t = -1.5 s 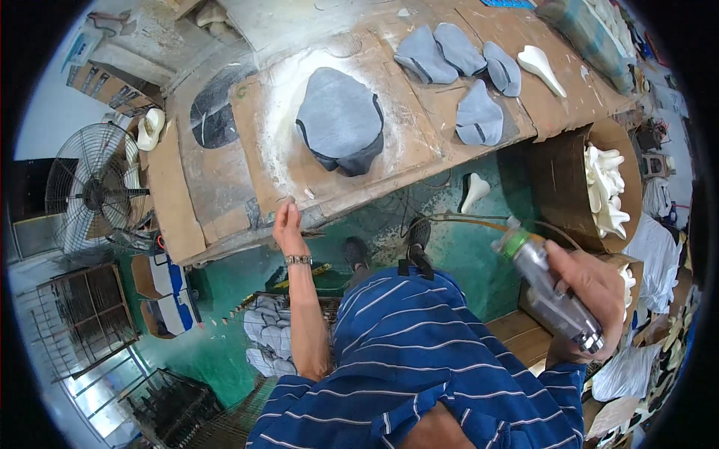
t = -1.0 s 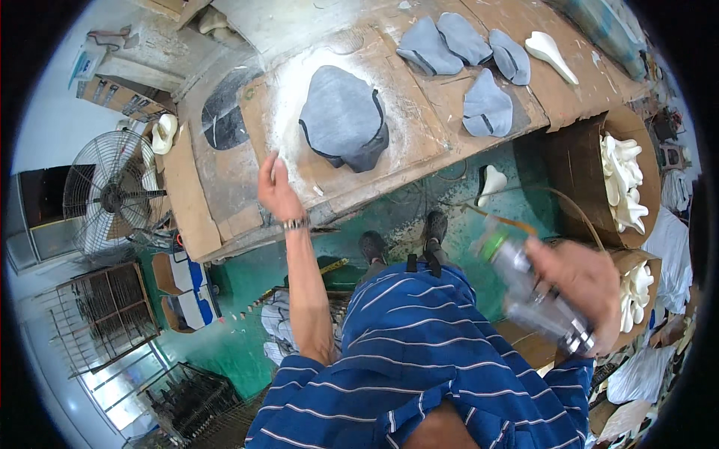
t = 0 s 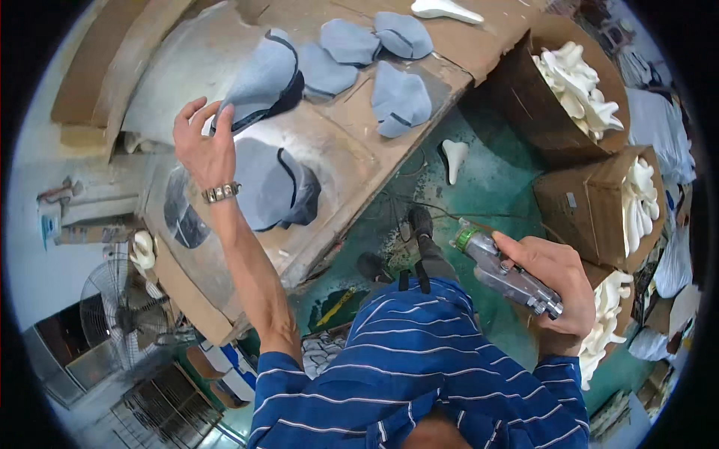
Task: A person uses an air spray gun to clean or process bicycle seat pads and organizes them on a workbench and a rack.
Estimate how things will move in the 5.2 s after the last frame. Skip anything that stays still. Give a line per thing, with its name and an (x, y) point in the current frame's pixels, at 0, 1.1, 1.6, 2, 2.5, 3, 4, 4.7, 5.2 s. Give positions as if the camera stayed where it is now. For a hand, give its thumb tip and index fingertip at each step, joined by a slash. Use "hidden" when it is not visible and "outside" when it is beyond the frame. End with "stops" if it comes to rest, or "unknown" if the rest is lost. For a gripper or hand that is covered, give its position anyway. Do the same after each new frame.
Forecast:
metal spray gun with green collar: (506, 271) (554, 238) (507, 255) (373, 286) (256, 394) (314, 441) (398, 395) (426, 289) (388, 312)
gray fabric saddle cover: (263, 81) (450, 76) stops
left hand: (230, 112)/(220, 106) (436, 122)/(431, 108) (353, 310)/(355, 312) (350, 309)/(353, 306) (332, 296)/(331, 292) (245, 248)/(239, 240) (253, 202)/(245, 191) (248, 211)/(239, 201) (287, 290)/(283, 285)
right hand: (513, 296)/(502, 229) (558, 266)/(555, 209) (509, 265)/(488, 206) (383, 327)/(354, 232) (272, 415)/(235, 361) (336, 445)/(284, 422) (410, 401)/(380, 366) (445, 326)/(407, 245) (407, 334)/(356, 271)

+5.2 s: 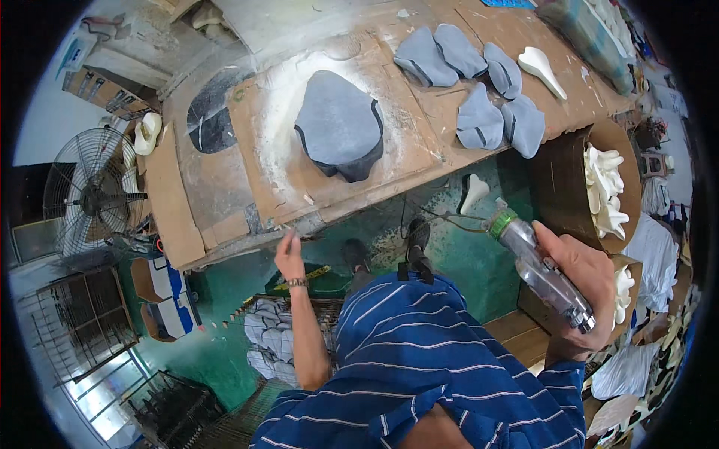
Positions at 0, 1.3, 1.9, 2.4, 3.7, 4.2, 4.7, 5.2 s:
metal spray gun with green collar: (541, 269) (565, 304) (573, 297) (565, 288) (403, 309) (332, 415) (428, 412) (513, 348)
gray fabric saddle cover: (338, 118) (345, 116) (361, 99) (463, 91) (454, 116) stops
left hand: (295, 238)/(291, 231) (320, 132)/(316, 124) (332, 87)/(327, 79) (437, 105)/(432, 91) (327, 283)/(328, 280) (297, 213)/(296, 206) (316, 130)/(310, 118) (309, 137)/(304, 123)
right hand: (536, 296)/(541, 226) (559, 309)/(572, 252) (561, 316)/(581, 263) (556, 310)/(572, 260) (401, 346)/(403, 246) (348, 421)/(315, 388) (431, 417)/(433, 380) (508, 361)/(526, 310)

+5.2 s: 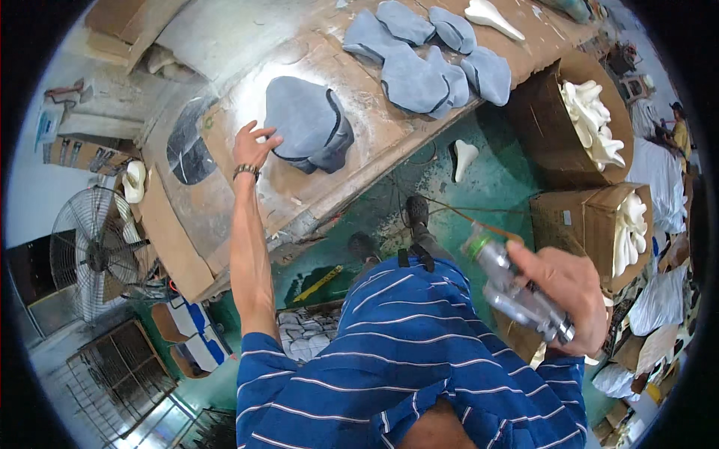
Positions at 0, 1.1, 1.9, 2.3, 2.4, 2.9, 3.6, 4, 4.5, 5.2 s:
metal spray gun with green collar: (518, 287) (503, 215) (530, 191) (522, 230) (538, 194) (558, 211) (445, 196) (391, 221) (467, 233) (376, 223)
gray fabric saddle cover: (301, 117) (301, 117) (301, 117) (301, 117) (301, 117) (304, 113) (278, 89) (307, 103) (315, 108) (156, 111)
left hand: (279, 141)/(271, 130) (323, 270)/(322, 272) (298, 219)/(295, 216) (257, 173)/(246, 169) (273, 155)/(257, 146) (286, 134)/(278, 128) (248, 97)/(245, 99) (292, 111)/(288, 113) (309, 121)/(298, 125) (137, 126)/(131, 125)
right hand: (518, 305)/(518, 239) (505, 242)/(471, 156) (528, 224)/(507, 131) (523, 233)/(499, 160) (531, 213)/(517, 137) (559, 225)/(544, 161) (455, 226)/(415, 137) (398, 287)/(396, 164) (472, 280)/(460, 194) (393, 259)/(360, 184)

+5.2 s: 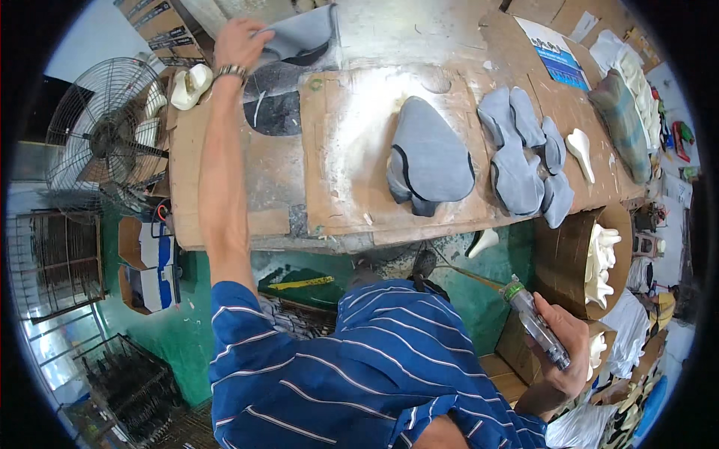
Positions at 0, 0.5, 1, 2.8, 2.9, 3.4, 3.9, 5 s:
metal spray gun with green collar: (536, 324) (515, 310) (574, 323) (492, 434) (514, 423) (541, 385) (583, 341) (588, 335)
gray fabric saddle cover: (298, 37) (263, 122) stops
left hand: (271, 35)/(261, 29) (240, 147)/(230, 136) (281, 251)/(272, 240) (357, 223)/(353, 211) (386, 195)/(381, 180) (401, 168)/(392, 151) (395, 173)/(386, 158) (349, 310)/(350, 314)
right hand: (532, 348)/(540, 296) (508, 335)/(520, 278) (568, 347)/(581, 292) (488, 435)/(509, 412) (503, 427)/(527, 402) (540, 390)/(557, 357) (575, 348)/(592, 315) (587, 353)/(590, 303)

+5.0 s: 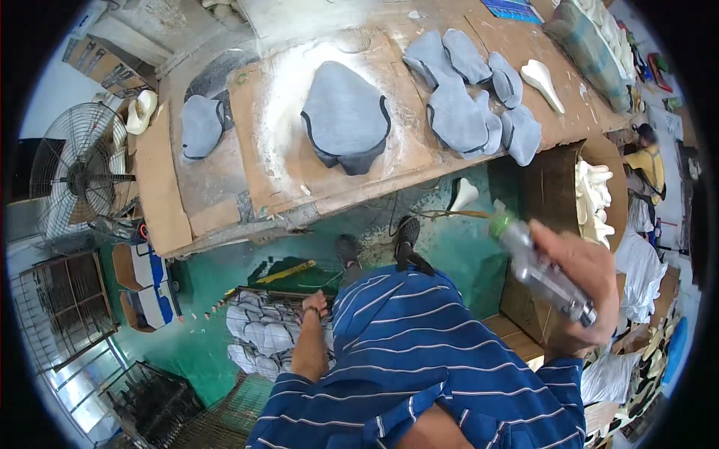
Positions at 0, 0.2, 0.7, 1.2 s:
metal spray gun with green collar: (543, 272) (556, 260) (553, 290) (562, 275)
left hand: (321, 288)/(323, 291) (315, 286)/(316, 290) (308, 159)/(298, 146) (323, 122)/(316, 116)
right hand: (544, 301)/(539, 223) (550, 307)/(554, 224) (544, 297)/(548, 242) (557, 294)/(556, 244)

